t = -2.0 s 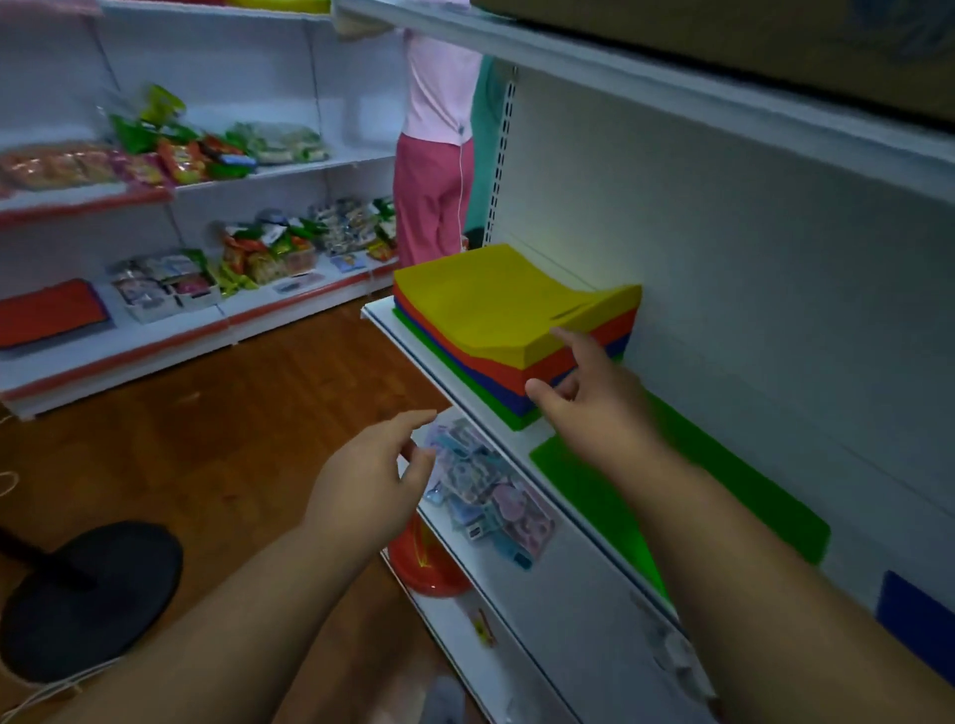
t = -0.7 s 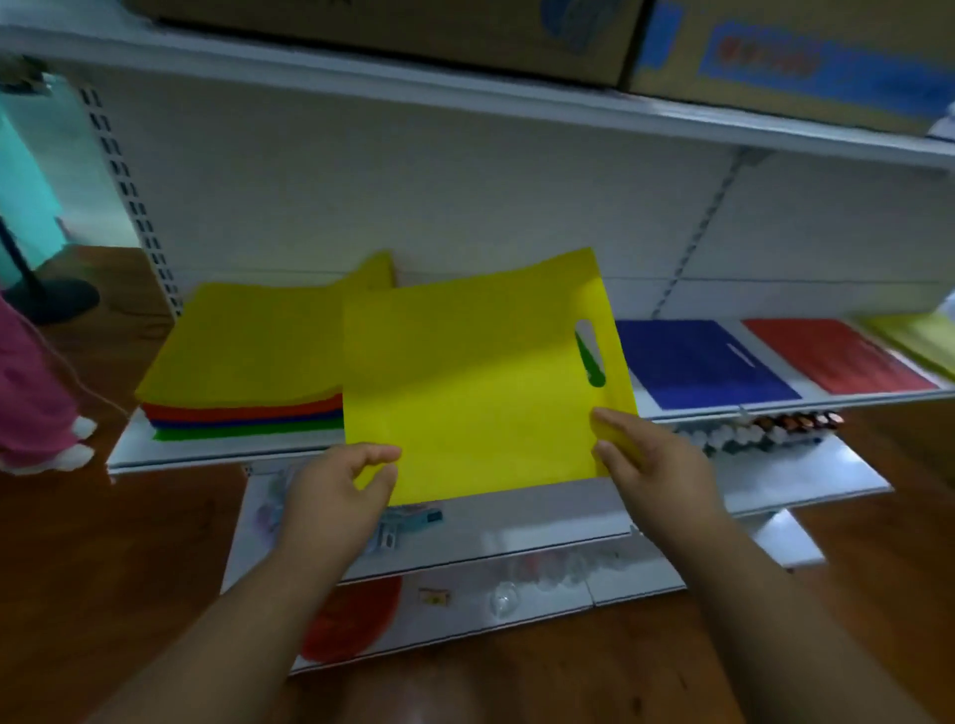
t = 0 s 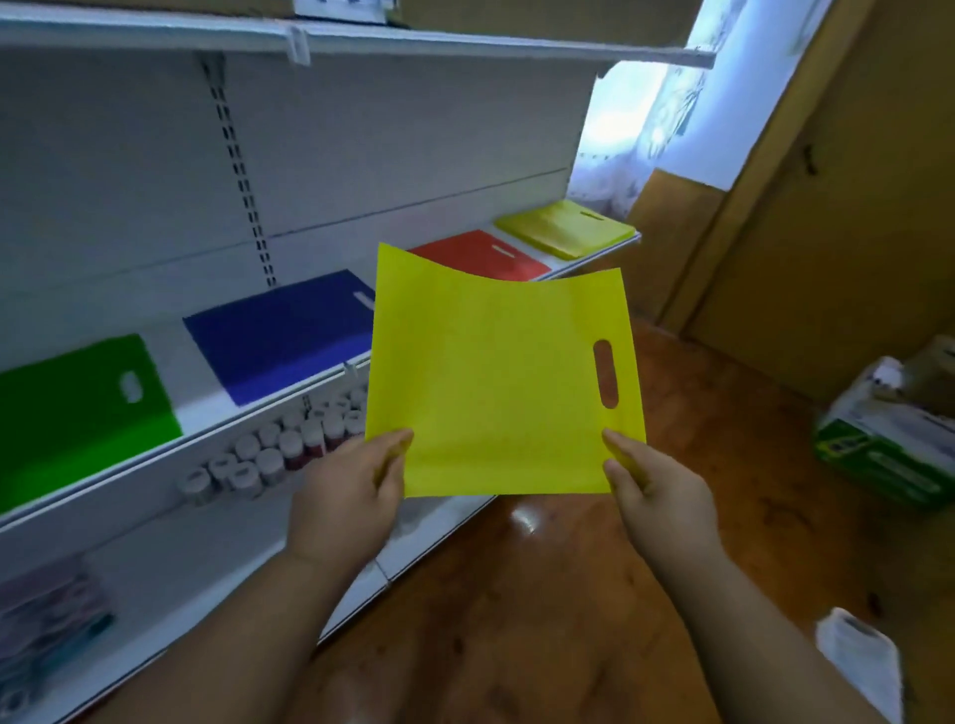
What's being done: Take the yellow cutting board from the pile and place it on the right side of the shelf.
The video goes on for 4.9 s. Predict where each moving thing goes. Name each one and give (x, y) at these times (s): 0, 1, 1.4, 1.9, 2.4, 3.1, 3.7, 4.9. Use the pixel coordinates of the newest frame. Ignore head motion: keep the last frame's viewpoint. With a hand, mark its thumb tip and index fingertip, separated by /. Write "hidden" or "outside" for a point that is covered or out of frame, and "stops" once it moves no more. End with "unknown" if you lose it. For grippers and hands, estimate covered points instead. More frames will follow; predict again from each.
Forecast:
flat yellow bag with handle slot: (500, 381) (629, 237) (582, 215) (569, 226) (557, 230) stops
left hand: (399, 459)/(407, 434) (591, 262)/(590, 253) (565, 229)/(557, 224) (563, 238)/(553, 243) (577, 246)/(565, 253) (488, 339)/(459, 325) (112, 617)/(13, 647) outside
right hand: (607, 467)/(604, 434) (692, 270)/(687, 257) (636, 226)/(636, 217) (617, 219)/(618, 221) (600, 213)/(594, 214) (476, 256)/(449, 235) (10, 473)/outside outside

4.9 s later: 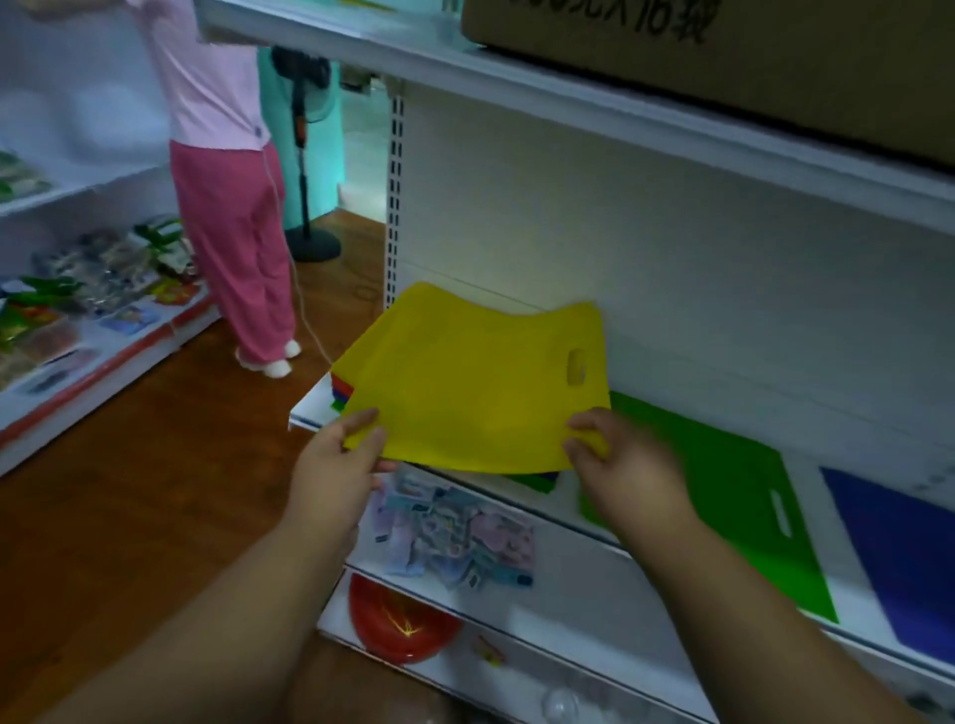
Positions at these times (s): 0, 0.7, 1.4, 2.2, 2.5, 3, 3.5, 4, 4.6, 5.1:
flat yellow bag with handle slot: (480, 388) (794, 547) outside outside outside outside outside stops
left hand: (379, 429)/(374, 409) (640, 589)/(666, 572) outside outside outside outside outside outside outside outside
right hand: (569, 437)/(562, 432) outside unknown

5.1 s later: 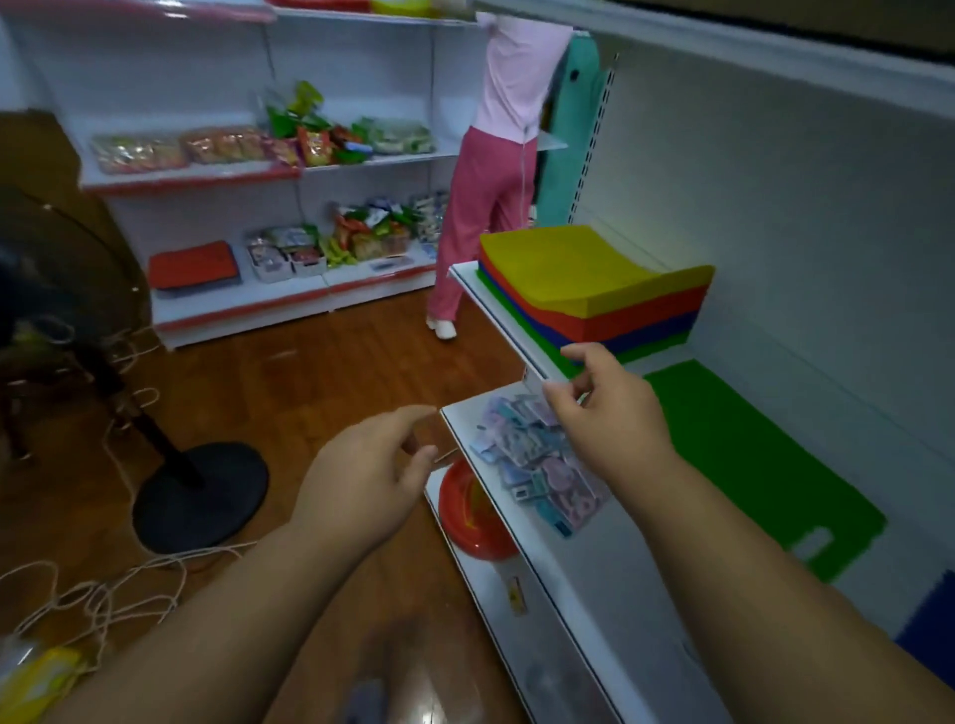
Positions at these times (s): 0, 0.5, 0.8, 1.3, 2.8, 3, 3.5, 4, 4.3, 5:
flat yellow bag with handle slot: (585, 269) (585, 269) (575, 297) (579, 350) hidden hidden hidden hidden hidden hidden
left hand: (439, 442)/(438, 397) (488, 316)/(499, 299) (497, 277)/(501, 273) (458, 300)/(476, 289) unknown
right hand: (549, 381)/(564, 348) (561, 301)/(595, 264) (573, 278)/(584, 297) (539, 359)/(563, 344) unknown

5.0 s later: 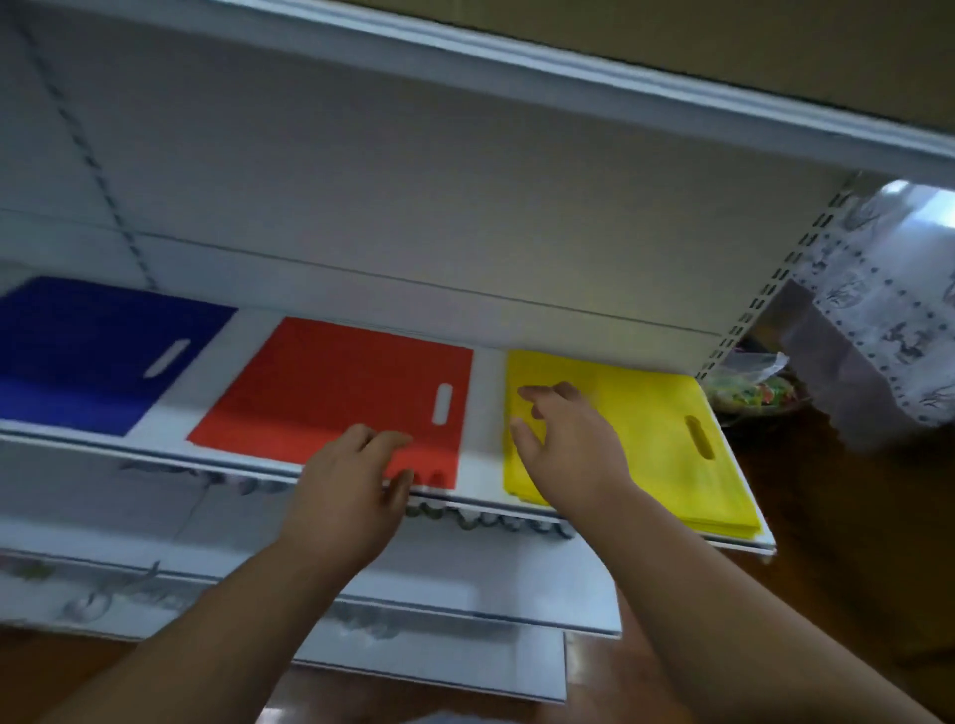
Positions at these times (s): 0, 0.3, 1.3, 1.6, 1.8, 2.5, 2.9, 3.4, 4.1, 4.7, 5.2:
flat yellow bag with handle slot: outside outside outside outside outside outside outside outside (386, 618) (557, 449) (591, 436)
left hand: (402, 477)/(404, 447) outside outside outside outside outside outside outside (186, 534)/(259, 524) (433, 448)/(458, 428) (499, 470)/(499, 466)
right hand: (513, 418)/(518, 385) (109, 382)/(121, 329) outside outside outside outside outside outside outside (670, 551)/(690, 532) (713, 476)/(724, 471)

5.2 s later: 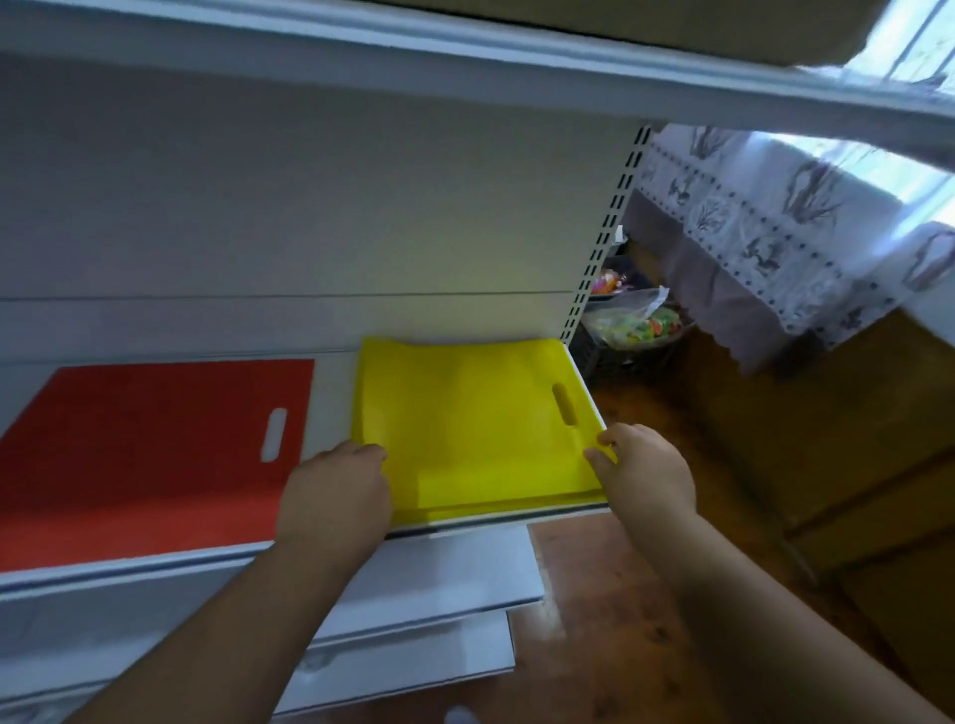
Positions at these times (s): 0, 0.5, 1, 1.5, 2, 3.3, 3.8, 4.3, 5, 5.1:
flat yellow bag with handle slot: (475, 424) (486, 401) stops
flat yellow bag with handle slot: outside outside outside outside outside outside outside outside (124, 700) (214, 633)
left hand: (365, 492)/(369, 485) (376, 497)/(374, 473) outside unknown
right hand: (590, 443)/(603, 434) (534, 436)/(538, 428) outside outside unknown

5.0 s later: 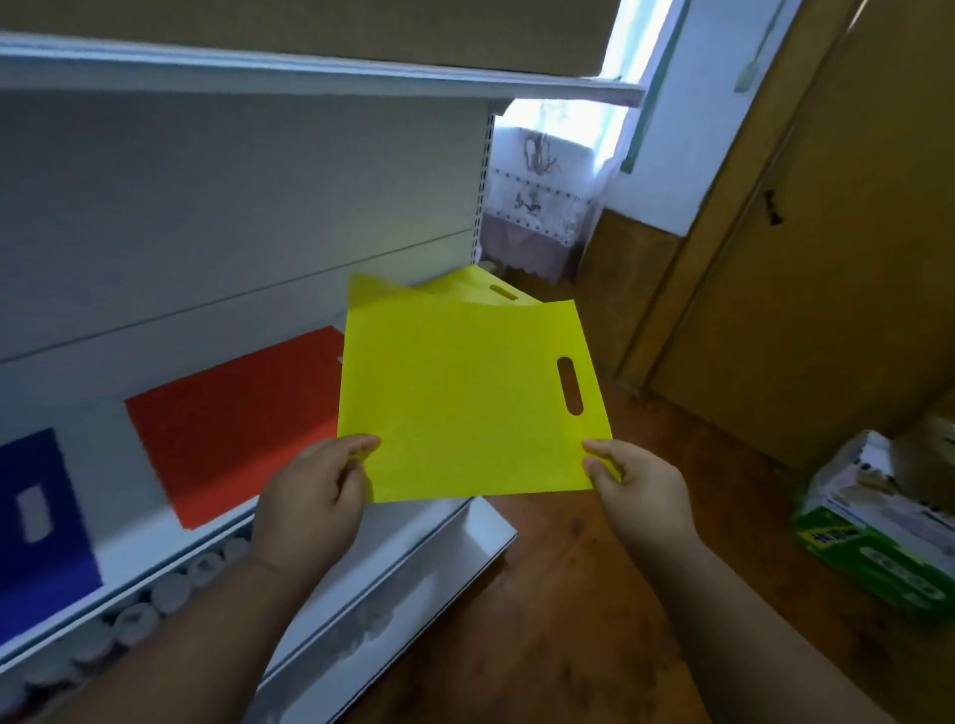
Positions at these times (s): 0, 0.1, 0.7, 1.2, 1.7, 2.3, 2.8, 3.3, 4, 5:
flat yellow bag with handle slot: (469, 396) (466, 382) (447, 313) (457, 327) (456, 310) stops
left hand: (357, 466)/(373, 445) (376, 442)/(386, 420) (412, 348)/(411, 335) (440, 353)/(438, 358) (438, 362)/(420, 361) outside unknown
right hand: (586, 462)/(581, 444) (583, 420)/(577, 409) (538, 302)/(537, 295) (531, 297)/(529, 296) (463, 308)/(448, 297) outside unknown

